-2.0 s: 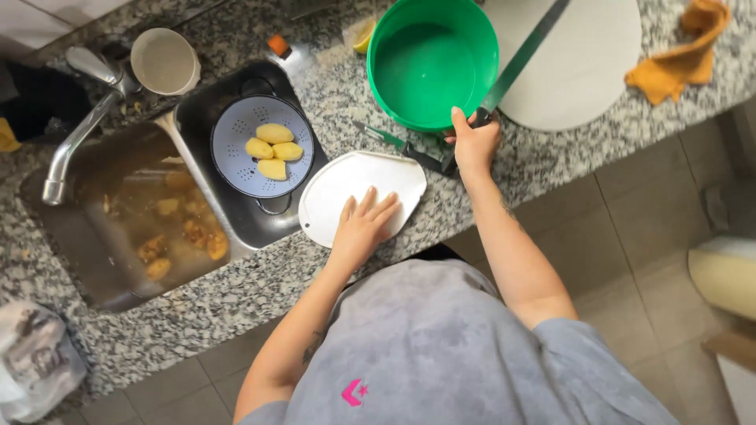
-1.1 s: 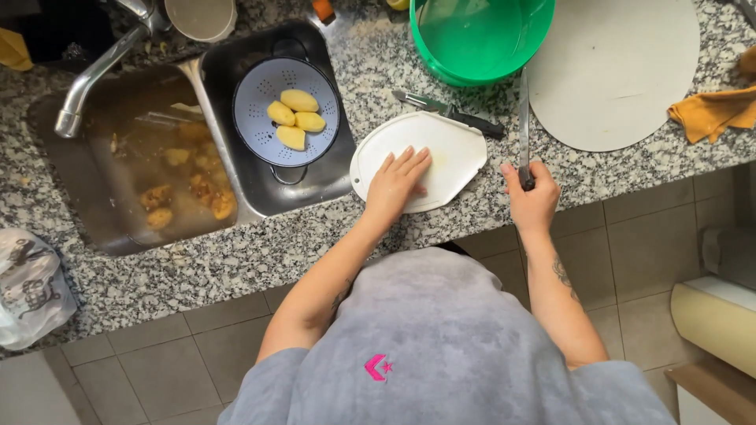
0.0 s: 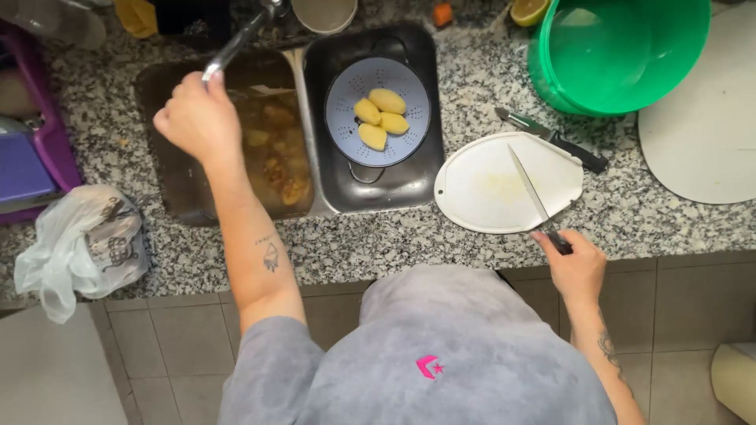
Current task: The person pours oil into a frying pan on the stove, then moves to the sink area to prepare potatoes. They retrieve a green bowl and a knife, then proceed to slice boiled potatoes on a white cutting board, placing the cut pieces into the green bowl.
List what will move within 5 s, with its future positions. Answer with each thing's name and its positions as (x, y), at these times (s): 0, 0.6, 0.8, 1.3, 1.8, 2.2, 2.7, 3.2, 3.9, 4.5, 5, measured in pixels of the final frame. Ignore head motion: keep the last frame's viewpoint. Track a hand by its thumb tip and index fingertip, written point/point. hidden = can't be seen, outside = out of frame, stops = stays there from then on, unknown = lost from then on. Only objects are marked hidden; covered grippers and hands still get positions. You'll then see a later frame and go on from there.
large black-handled kitchen knife: (537, 202) (538, 202) (531, 197) (556, 209) (574, 218) (571, 211) (547, 210) (557, 220) (547, 222) (545, 218) (527, 219)
chrome swivel faucet: (237, 41) (308, 43) (316, 54) (245, 64) stops
peeled potato: (387, 100) (387, 100) (387, 100) (387, 100) (387, 100) (401, 114) (457, 167) (507, 204) stops
left hand: (214, 73)/(206, 84) (267, 17)/outside (321, 42)/(319, 25) (370, 97)/(369, 90) (386, 119)/(390, 96) (393, 129)/(397, 104) (464, 193)/(457, 152) (496, 224)/(510, 184) (500, 210)/(509, 198) (503, 218)/(508, 202) (501, 218)/(502, 202)
right hand: (537, 235)/(553, 248) (531, 242)/(541, 256) (525, 240)/(536, 255) (540, 241)/(538, 252) (553, 248)/(552, 262) (552, 246)/(553, 262) (546, 243)/(550, 250) (553, 258)/(555, 259) (548, 261)/(553, 260) (547, 259)/(554, 263) (536, 255)/(539, 261)

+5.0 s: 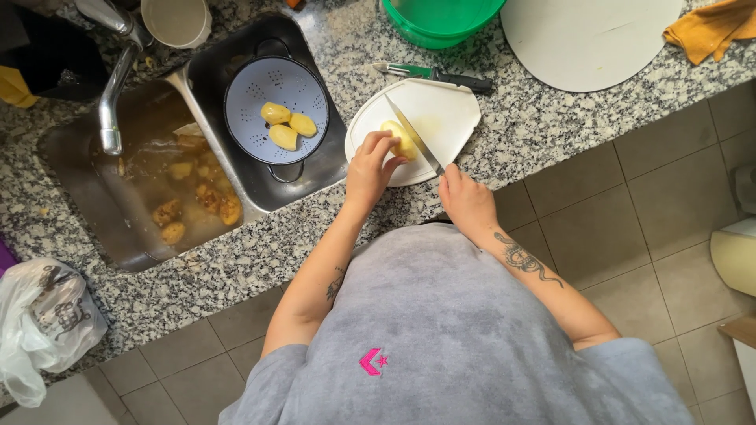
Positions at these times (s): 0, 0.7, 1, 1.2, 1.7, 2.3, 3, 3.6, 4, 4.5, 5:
large black-handled kitchen knife: (424, 149) (417, 139) (405, 135) (411, 124) (408, 140) (401, 137) (421, 143) (427, 160) (424, 156) (417, 147) (422, 146)
peeled potato: (399, 141) (396, 131) (392, 132) (395, 136) (392, 137) (386, 133) stops
left hand: (407, 159)/(399, 142) (409, 157)/(400, 139) (406, 156)/(395, 137) (404, 153)/(397, 139) (404, 151)/(395, 141) (402, 150)/(392, 140) (391, 155)/(384, 107) (388, 154)/(393, 137) (389, 154)/(393, 135) (388, 147)/(396, 115) (390, 148)/(388, 131)
right hand: (444, 180)/(449, 185) (436, 173)/(443, 178) (423, 164)/(428, 170) (429, 161)/(436, 168) (423, 173)/(431, 175) (416, 168)/(423, 167) (445, 175)/(453, 179) (448, 180)/(458, 180) (450, 175)/(455, 178) (435, 162)/(443, 167) (439, 165)/(451, 176)

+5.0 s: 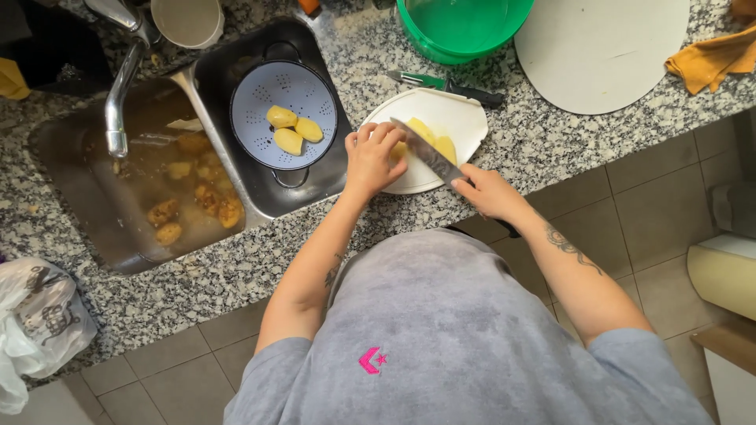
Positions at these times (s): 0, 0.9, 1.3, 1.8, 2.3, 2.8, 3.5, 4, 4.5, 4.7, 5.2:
large black-handled kitchen knife: (437, 162) (452, 161) (440, 179) (423, 174) (414, 170) (399, 148) (397, 147) (394, 153) (393, 162) (392, 157) (447, 139)
oval potato slice: hidden (418, 143) (415, 140) (419, 124) stops
oval potato slice: (421, 129) (421, 129) (423, 130) (422, 110) stops
left hand: (402, 160)/(401, 144) (440, 106)/(434, 73) (404, 170)/(387, 136) (399, 169)/(391, 144) (397, 168)/(388, 142) (396, 169)/(387, 142) (395, 170)/(382, 145) (392, 168)/(381, 146) (391, 165)/(379, 146) (394, 165)/(379, 145) (389, 162)/(393, 148)
right hand: (453, 182)/(464, 193) (475, 182)/(485, 183) (462, 209)/(472, 212) (439, 203)/(446, 209) (426, 203)/(433, 208) (412, 180)/(420, 186) (411, 186)/(417, 191) (406, 184)/(411, 190) (404, 189)/(410, 194) (404, 187)/(409, 191) (455, 183)/(468, 177)

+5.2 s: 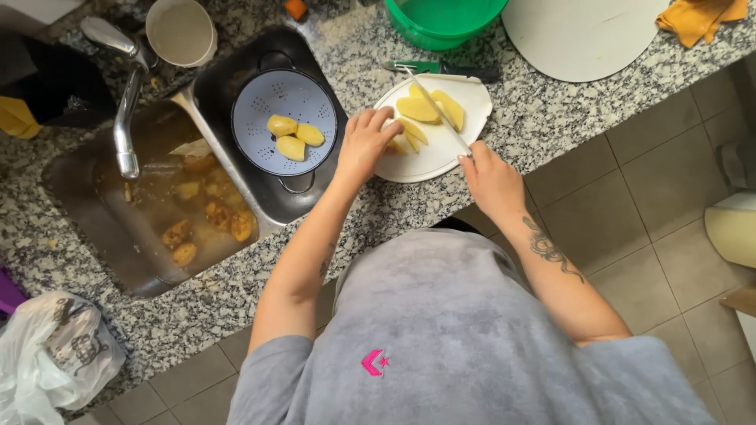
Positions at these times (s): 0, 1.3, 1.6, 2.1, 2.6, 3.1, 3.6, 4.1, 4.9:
large black-handled kitchen knife: (446, 120) (480, 63) outside (541, 26) (447, 138) (424, 145) (416, 142) (401, 121) (405, 136)
peeled potato: (408, 137) (455, 91) outside stops
oval potato slice: (417, 110) (417, 110) (417, 110) (415, 115) (404, 137) (404, 141) (407, 143) (401, 135) (401, 139)
left hand: (392, 153)/(394, 138) (453, 82)/(451, 59) outside (412, 124)/(416, 98) (397, 144)/(403, 131) (400, 155)/(403, 137) (402, 149)/(402, 138) (400, 145)/(398, 141) (398, 145)/(395, 143)
right hand: (460, 163)/(472, 156) (504, 95)/(512, 61) (590, 4)/outside (554, 73)/(573, 46) (472, 164)/(475, 165) (447, 161)/(455, 166) (438, 159)/(446, 163) (425, 150)/(432, 151) (428, 160)/(436, 164)

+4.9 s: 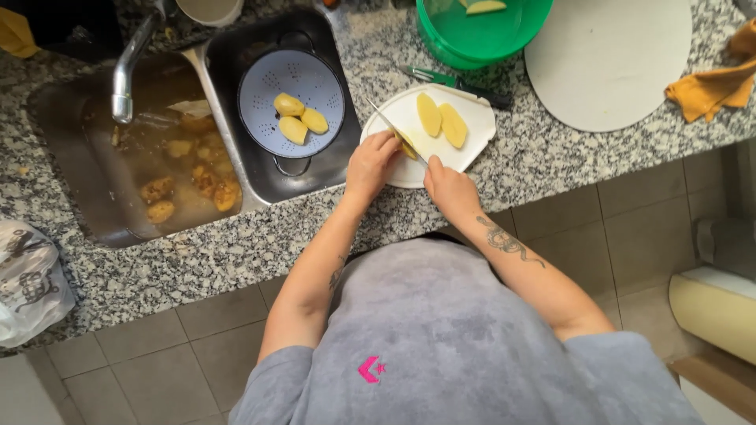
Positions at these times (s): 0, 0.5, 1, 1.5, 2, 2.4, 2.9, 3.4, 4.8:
large black-handled kitchen knife: (409, 143) (414, 143) (429, 147) (475, 135) (557, 78) (547, 105) (439, 150) (421, 150) (405, 136)
oval potato slice: (404, 144) (404, 147) (406, 142) (449, 122) (482, 2) outside stops
oval potato slice: (429, 114) (429, 114) (429, 114) (429, 114) (429, 114) (429, 123) (404, 141) (408, 146) (406, 148)
left hand: (400, 150)/(398, 147) (397, 150)/(397, 146) (397, 154)/(398, 143) (467, 136)/(468, 94) outside (421, 127)/(440, 108) (405, 152)/(410, 140) (408, 145)/(406, 137) (405, 143)/(397, 138)
right hand: (426, 171)/(433, 177) (428, 168)/(435, 174) (441, 176)/(451, 180) (481, 156)/(499, 136) (565, 116)/(582, 89) (548, 150)/(567, 138) (453, 182)/(461, 186) (432, 178)/(439, 183) (418, 167)/(425, 169)

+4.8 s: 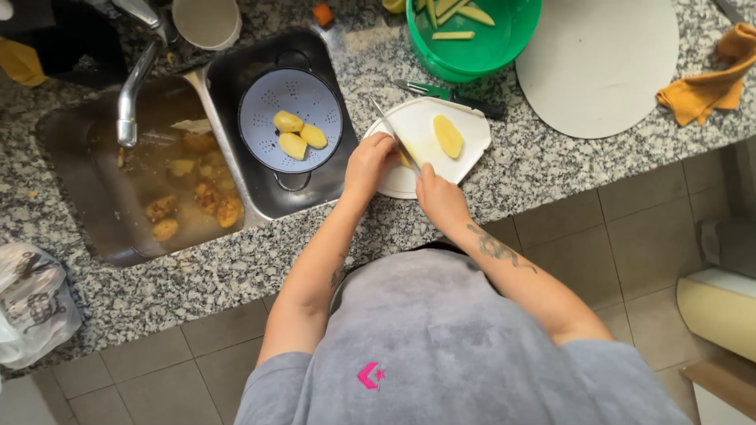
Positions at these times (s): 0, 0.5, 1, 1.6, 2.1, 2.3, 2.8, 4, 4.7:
large black-handled kitchen knife: (403, 146) (400, 146) (404, 138) (458, 112) (566, 104) (570, 102) (463, 147) (408, 148) (399, 148)
oval potato slice: (405, 157) (404, 156) (405, 147) (450, 113) (461, 13) (455, 28) stops
oval potato slice: (448, 136) (448, 136) (448, 136) (448, 136) (448, 136) (453, 134) (405, 155) (407, 155) (406, 162)
left hand: (403, 153)/(395, 148) (402, 153)/(394, 150) (400, 156)/(396, 148) (476, 120)/(467, 83) (490, 41)/(494, 23) (446, 136)/(462, 121) (402, 176)/(406, 164) (401, 164)/(402, 155) (401, 165)/(396, 160)
right hand: (416, 176)/(423, 178) (412, 175)/(420, 177) (419, 167)/(428, 166) (468, 141)/(484, 114) (573, 140)/(590, 124) (570, 154)/(590, 139) (477, 186)/(484, 179) (423, 181)/(431, 180) (418, 182)/(426, 181)

